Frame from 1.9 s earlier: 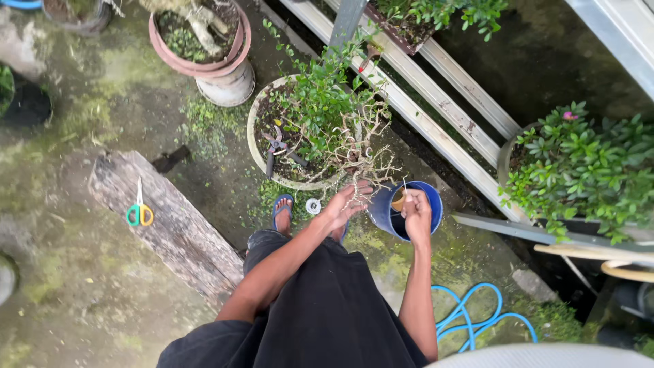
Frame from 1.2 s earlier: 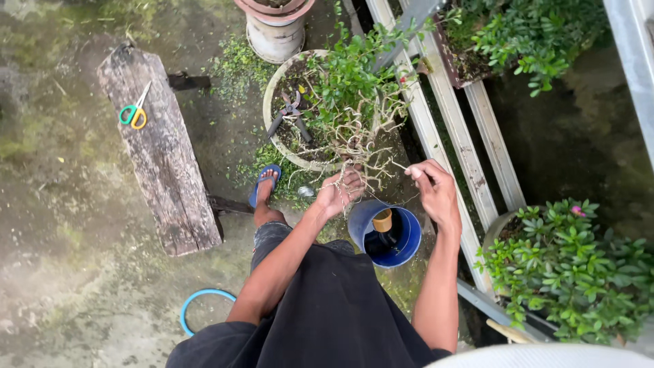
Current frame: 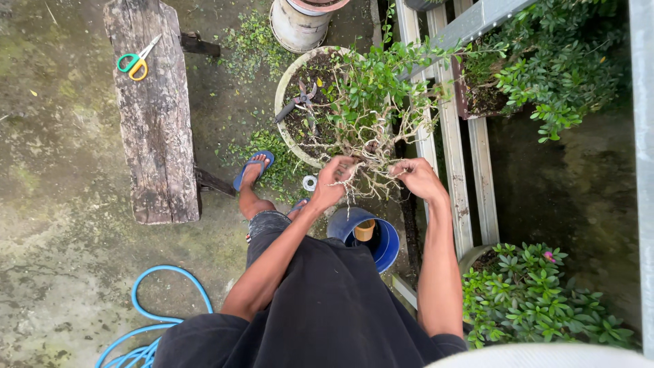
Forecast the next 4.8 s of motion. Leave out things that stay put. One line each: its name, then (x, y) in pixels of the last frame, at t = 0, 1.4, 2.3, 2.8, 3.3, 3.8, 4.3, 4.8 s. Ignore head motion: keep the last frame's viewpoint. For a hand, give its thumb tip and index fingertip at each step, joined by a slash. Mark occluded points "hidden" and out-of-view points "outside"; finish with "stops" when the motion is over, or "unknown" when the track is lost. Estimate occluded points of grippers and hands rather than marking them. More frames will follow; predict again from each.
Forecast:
thin silver bonsai wire: (394, 171) (394, 165) (399, 165) (404, 165) (387, 176) (355, 189) (339, 201) (348, 201)
left hand: (352, 171)/(353, 161) (375, 171)/(401, 158) (384, 162)/(401, 159) (381, 164)/(410, 154) (376, 163)/(398, 153) (374, 165)/(402, 152) (374, 166)/(397, 152) (372, 168)/(396, 153)
right hand: (391, 171)/(387, 176) (393, 169)/(388, 168) (396, 174)/(389, 172) (395, 167)/(393, 168) (384, 172)/(382, 165) (354, 185)/(351, 176) (338, 200)/(338, 189) (362, 200)/(355, 188)

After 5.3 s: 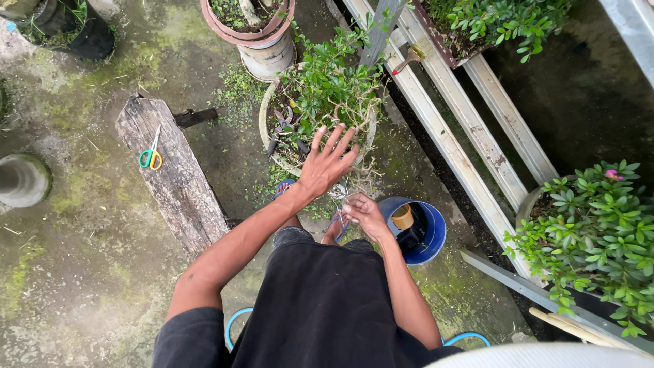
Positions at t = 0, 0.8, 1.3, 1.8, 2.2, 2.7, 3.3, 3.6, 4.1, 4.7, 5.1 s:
thin silver bonsai wire: (344, 208) (370, 206) (362, 200) (377, 195) (380, 189) (368, 207) (382, 199) (394, 186) (374, 199) (402, 165) (366, 180)
right hand: (344, 207)/(346, 200) (370, 205)/(368, 205) (366, 201)/(358, 204) (378, 197)/(378, 198) (381, 190)/(377, 191) (368, 213)/(365, 212) (384, 203)/(378, 200) (395, 187)/(391, 187) (376, 203)/(370, 202) (404, 169)/(399, 168) (361, 182)/(360, 176)

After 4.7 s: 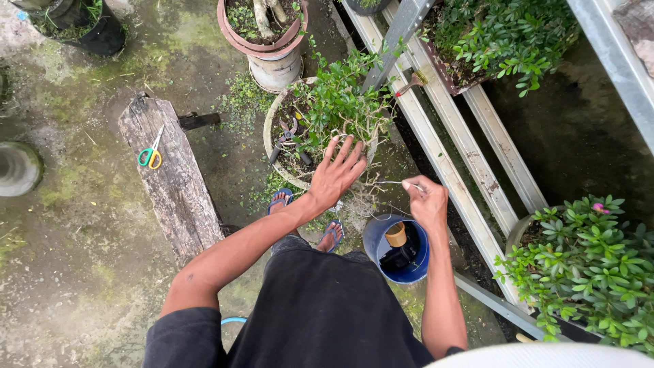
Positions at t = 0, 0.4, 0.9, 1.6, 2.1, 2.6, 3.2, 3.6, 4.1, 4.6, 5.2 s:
thin silver bonsai wire: (405, 184) (366, 195) (334, 217) (354, 223) (361, 216) (378, 213) (370, 208) (394, 182) (398, 198) (344, 209) (343, 230)
left hand: (350, 171)/(361, 161) (350, 175)/(359, 161) (347, 183)/(360, 163) (347, 182)/(359, 163) (349, 184)/(359, 163) (349, 181)/(359, 162) (350, 181)/(359, 163) (351, 179)/(359, 163) (351, 179)/(360, 162) (350, 185)/(360, 162) (352, 186)/(360, 162)
right hand: (406, 187)/(401, 186) (361, 197)/(361, 191) (332, 217)/(333, 215) (354, 224)/(351, 221) (362, 216)/(357, 215) (380, 219)/(373, 217) (372, 212)/(365, 208) (397, 187)/(389, 185) (399, 199)/(397, 196) (345, 207)/(342, 202) (346, 227)/(344, 225)

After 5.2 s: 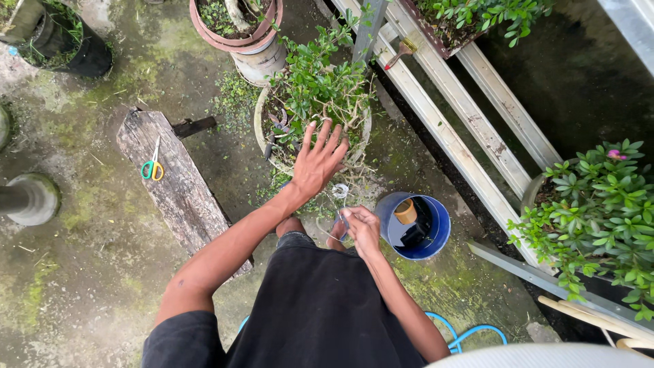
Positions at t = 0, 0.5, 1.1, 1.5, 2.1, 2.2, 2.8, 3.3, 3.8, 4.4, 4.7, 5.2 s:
thin silver bonsai wire: (341, 214) (358, 208) (366, 210) (359, 202) (360, 201) (363, 199) (351, 202) (369, 195) (355, 199) (345, 206) stops
left hand: (343, 168)/(346, 143) (342, 167)/(346, 143) (338, 176)/(347, 148) (340, 222)/(342, 219) (361, 189)/(364, 185) (364, 188)/(368, 183) (365, 191)/(370, 181) (362, 189)/(367, 180) (356, 197)/(352, 189) (357, 187)/(353, 185) (355, 175)/(353, 175) (360, 176)/(360, 173)
right hand: (344, 211)/(342, 209) (359, 210)/(354, 207) (367, 212)/(362, 210) (361, 206)/(358, 206) (364, 193)/(361, 194) (367, 193)/(363, 194) (350, 195)/(346, 195) (376, 181)/(370, 178) (361, 186)/(359, 183) (349, 196)/(354, 197) (349, 198)/(349, 198) (352, 205)/(352, 202)

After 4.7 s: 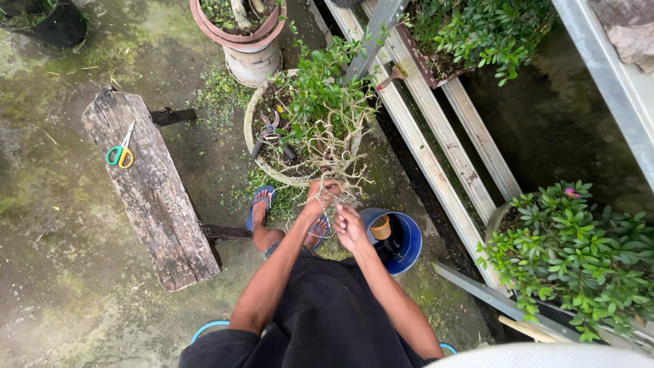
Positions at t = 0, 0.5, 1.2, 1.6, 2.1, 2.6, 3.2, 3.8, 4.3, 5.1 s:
thin silver bonsai wire: (334, 213) (338, 213) (358, 203) (339, 210) (357, 210) (364, 203) (360, 206) (348, 211) (365, 208) (354, 210)
left hand: (346, 184)/(344, 184) (352, 186)/(352, 183) (351, 190)/(349, 184) (357, 188)/(353, 188) (362, 189)/(355, 199) (353, 196)/(356, 194) (356, 204)/(357, 195) (362, 202)/(361, 196) (366, 202)/(360, 195) (366, 195)/(362, 196)
right hand: (337, 206)/(338, 206) (342, 213)/(341, 210) (366, 193)/(365, 191) (341, 201)/(335, 208) (367, 203)/(359, 207) (377, 199)/(369, 203) (369, 204)/(360, 208) (352, 212)/(343, 216) (371, 213)/(366, 217) (355, 212)/(348, 218)

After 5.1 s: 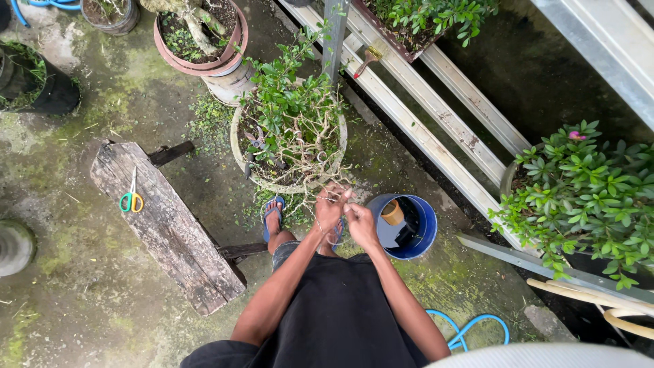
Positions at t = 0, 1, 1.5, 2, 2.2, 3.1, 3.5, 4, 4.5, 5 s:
black-handled pruning shears: (256, 147) (256, 147) (256, 147) (256, 147) (256, 147) (256, 147) (256, 147) (256, 147) (270, 153) (232, 211)
thin silver bonsai wire: (344, 208) (353, 208) (355, 208) (351, 216) (347, 216) (344, 211) (336, 217) (289, 214) (289, 214) hidden
left hand: (353, 190)/(349, 192) (356, 195)/(350, 190) (356, 202)/(349, 192) (356, 199)/(352, 190) (355, 200)/(351, 191) (358, 217)/(356, 215) (346, 234)/(342, 218) (228, 202)/(232, 205) (266, 181)/(264, 176) (245, 240)/(251, 231)
right hand: (347, 209)/(341, 216) (361, 209)/(353, 216) (360, 207)/(353, 213) (356, 216)/(349, 223) (353, 219)/(347, 222) (342, 212)/(345, 212) (343, 218)/(346, 206) (239, 257)/(244, 257) (210, 231)/(213, 233) (240, 235)/(247, 195)

